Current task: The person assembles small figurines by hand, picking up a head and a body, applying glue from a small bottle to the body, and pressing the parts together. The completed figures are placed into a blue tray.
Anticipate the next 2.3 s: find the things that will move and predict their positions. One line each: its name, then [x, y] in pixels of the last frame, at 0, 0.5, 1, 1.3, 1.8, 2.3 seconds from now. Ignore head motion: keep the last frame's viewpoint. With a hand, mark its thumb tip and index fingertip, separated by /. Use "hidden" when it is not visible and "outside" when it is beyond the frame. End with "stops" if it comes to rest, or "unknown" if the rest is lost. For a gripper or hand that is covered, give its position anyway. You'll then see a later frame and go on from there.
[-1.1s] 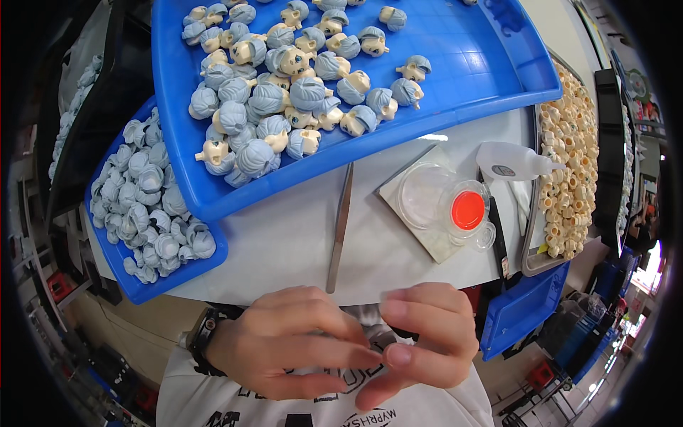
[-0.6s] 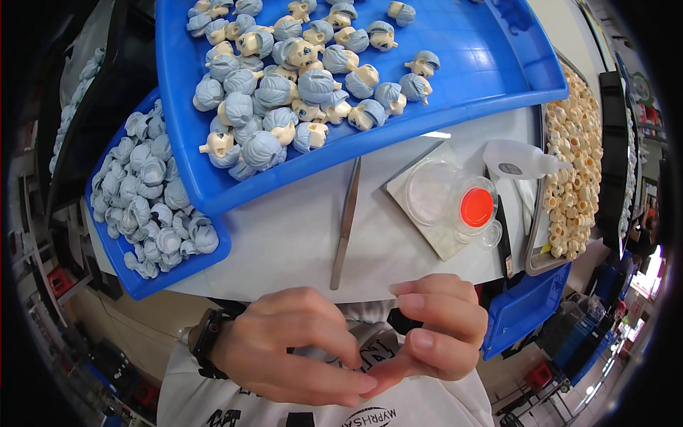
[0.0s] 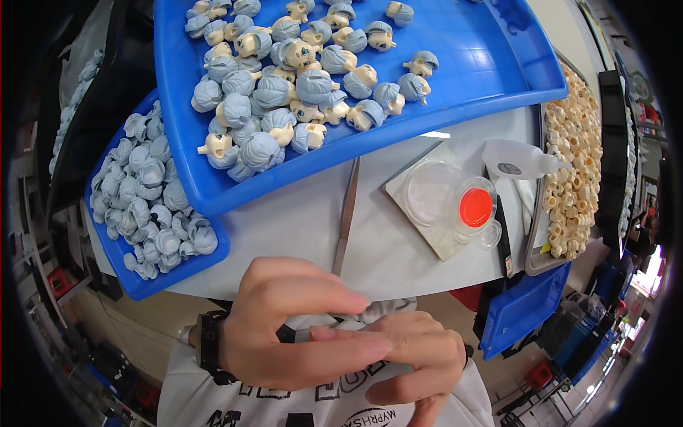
left hand: [356, 344]/[383, 349] [376, 349]/[372, 350] [373, 344]/[372, 349] [354, 339]/[362, 335] [354, 348]/[358, 344] [354, 340]/[373, 345]
right hand: outside/[377, 389] outside/[372, 389] outside/[372, 390] outside/[379, 373] outside/[374, 379] outside/[382, 387]

